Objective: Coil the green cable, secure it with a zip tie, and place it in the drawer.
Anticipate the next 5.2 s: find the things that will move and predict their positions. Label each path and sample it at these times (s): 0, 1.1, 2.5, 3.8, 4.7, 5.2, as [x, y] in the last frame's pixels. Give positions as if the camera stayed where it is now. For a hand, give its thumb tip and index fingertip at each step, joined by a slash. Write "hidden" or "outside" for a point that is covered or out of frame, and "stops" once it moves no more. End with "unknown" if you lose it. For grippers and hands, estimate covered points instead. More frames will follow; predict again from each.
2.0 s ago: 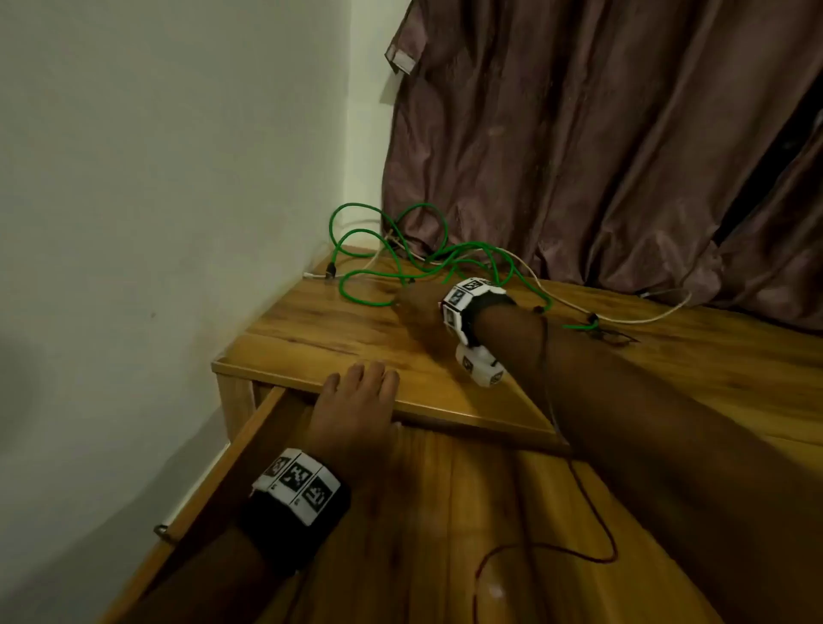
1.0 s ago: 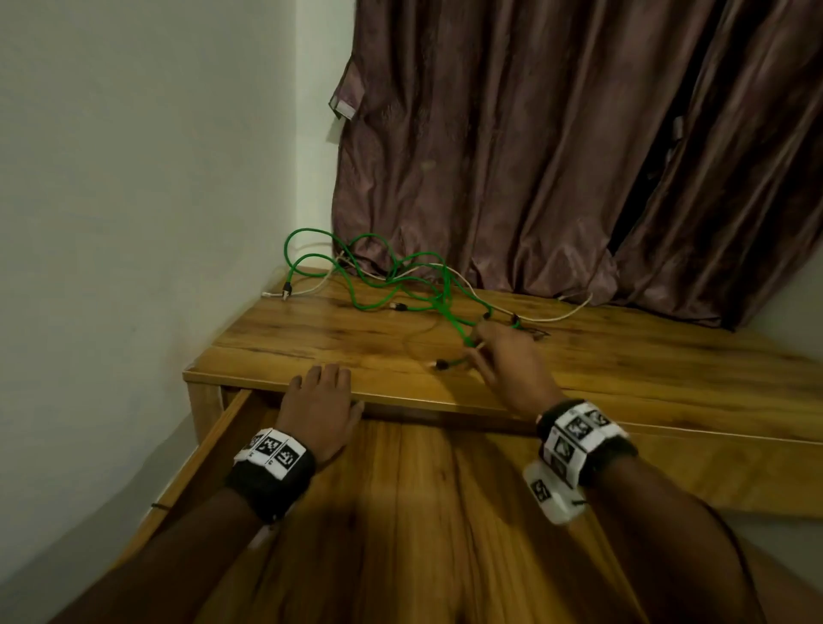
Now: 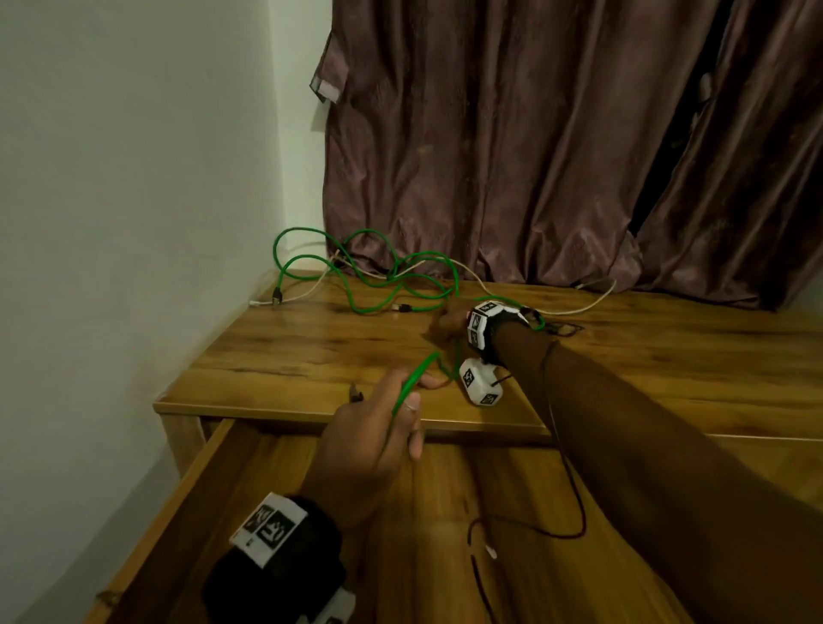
green ethernet cable: [435, 356] hidden hidden [498, 371] [495, 384] [517, 423]

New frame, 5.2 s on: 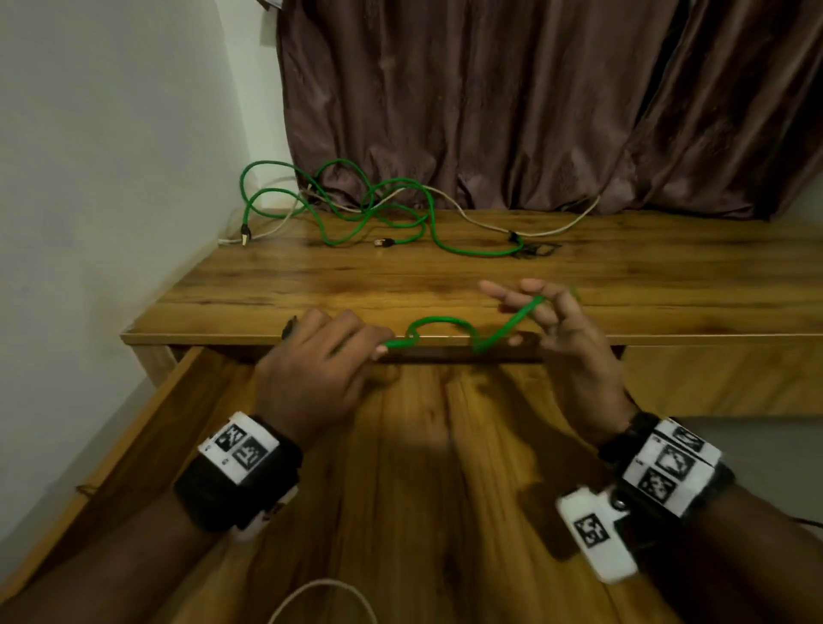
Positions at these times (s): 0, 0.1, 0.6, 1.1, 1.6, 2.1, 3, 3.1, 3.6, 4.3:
green ethernet cable: [457, 323] [458, 328] [464, 364] [454, 348] [430, 414] [451, 433] [457, 422] [459, 417] [514, 434] [493, 486]
left hand: [377, 338]/[379, 331] [357, 320]/[362, 315] [362, 321]/[361, 323] [358, 311]/[360, 320] [387, 295]/[391, 300] [399, 405]/[398, 411] [404, 453]/[402, 432] [409, 456]/[411, 437] [418, 461]/[421, 441] [403, 420]/[395, 410]
right hand: [534, 340]/[517, 293] [499, 350]/[479, 331] [432, 493]/[399, 481] [433, 414]/[435, 394] [416, 360]/[423, 357] [448, 354]/[459, 367] [459, 425]/[464, 425] [477, 424]/[461, 411] [498, 394]/[468, 382] [419, 428]/[441, 412]

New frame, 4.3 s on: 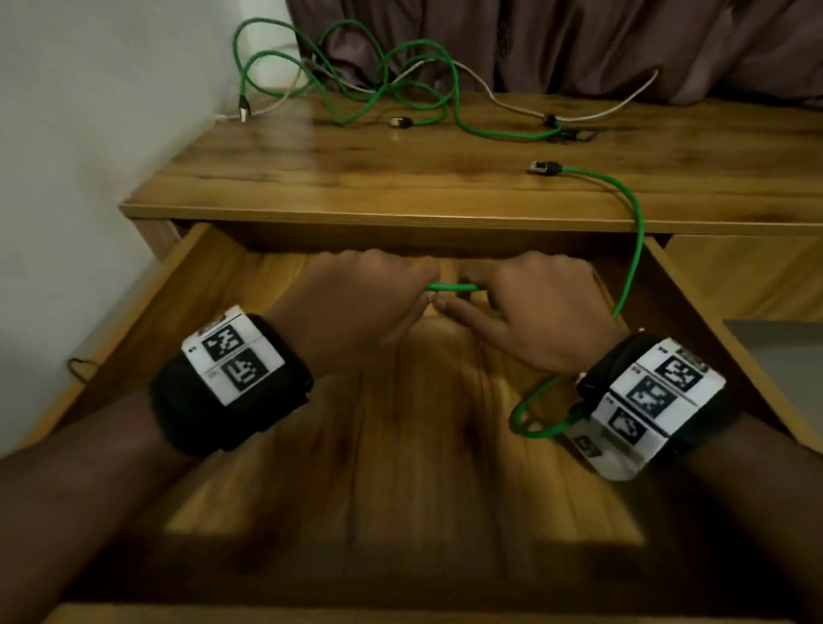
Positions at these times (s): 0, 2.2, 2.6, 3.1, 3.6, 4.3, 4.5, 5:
green ethernet cable: [521, 360] [463, 338] [417, 294] [474, 358] [456, 311] [417, 321] [412, 344] [396, 304]
left hand: [427, 290]/[418, 283] [495, 385]/[493, 411] [511, 338]/[566, 357] [465, 347]/[525, 303] [400, 231]/[427, 185] [389, 218]/[423, 218] [400, 232]/[418, 255] [485, 355]/[506, 437]
right hand: [445, 298]/[467, 290] [420, 268]/[449, 299] [390, 243]/[428, 272] [349, 384]/[356, 384] [456, 216]/[451, 241] [440, 260]/[427, 243] [430, 243]/[428, 188] [408, 251]/[385, 225]

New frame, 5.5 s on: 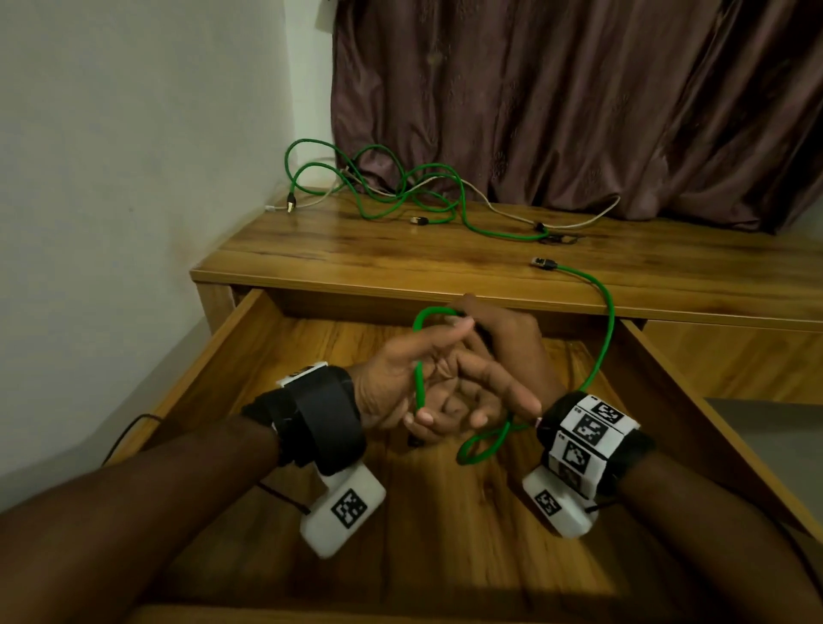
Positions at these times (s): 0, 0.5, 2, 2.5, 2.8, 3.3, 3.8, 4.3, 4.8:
green ethernet cable: [444, 367] [473, 415] [429, 383] [428, 376] [423, 374] [447, 357] [451, 365] [472, 408] [410, 340]
left hand: [477, 318]/[524, 394] [463, 311]/[479, 247] [431, 292]/[439, 279] [397, 260]/[423, 254] [412, 278]/[423, 262] [447, 323]/[445, 357] [493, 395]/[485, 429] [547, 469]/[530, 496] [430, 243]/[479, 236]
right hand: [459, 322]/[451, 322] [437, 362]/[426, 362] [397, 374]/[448, 401] [398, 366]/[445, 402] [398, 373]/[441, 398] [450, 356]/[475, 361] [453, 336]/[466, 344] [413, 377]/[442, 380] [396, 403]/[412, 394]

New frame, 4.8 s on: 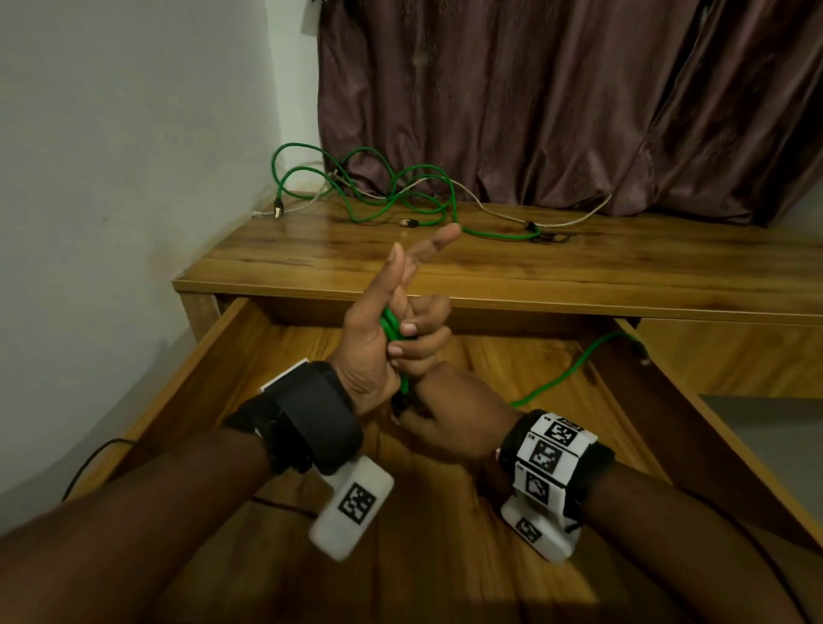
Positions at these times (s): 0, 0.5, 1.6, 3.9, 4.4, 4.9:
green ethernet cable: [397, 347] [383, 356] [448, 411] [469, 409] [432, 378] [377, 343]
left hand: [413, 249]/[465, 239] [404, 282]/[426, 295] [507, 466]/[476, 486] [555, 426]/[543, 485] [514, 383]/[487, 389] [435, 320]/[433, 280]
right hand: [386, 412]/[403, 402] [400, 394]/[436, 402] [454, 366]/[457, 369] unknown

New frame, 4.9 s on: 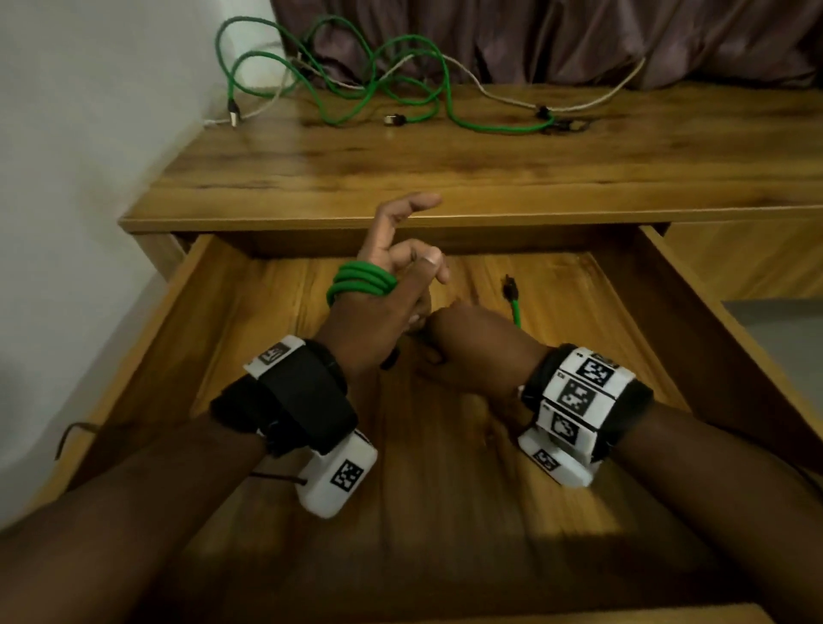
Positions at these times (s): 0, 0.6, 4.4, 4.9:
green ethernet cable: [365, 282] [362, 286] [393, 288] [407, 304]
left hand: [430, 253]/[425, 201] [424, 262]/[408, 333] unknown
right hand: [416, 361]/[424, 356] [457, 292]/[478, 299] [411, 312]/[400, 283] [405, 297]/[412, 324]

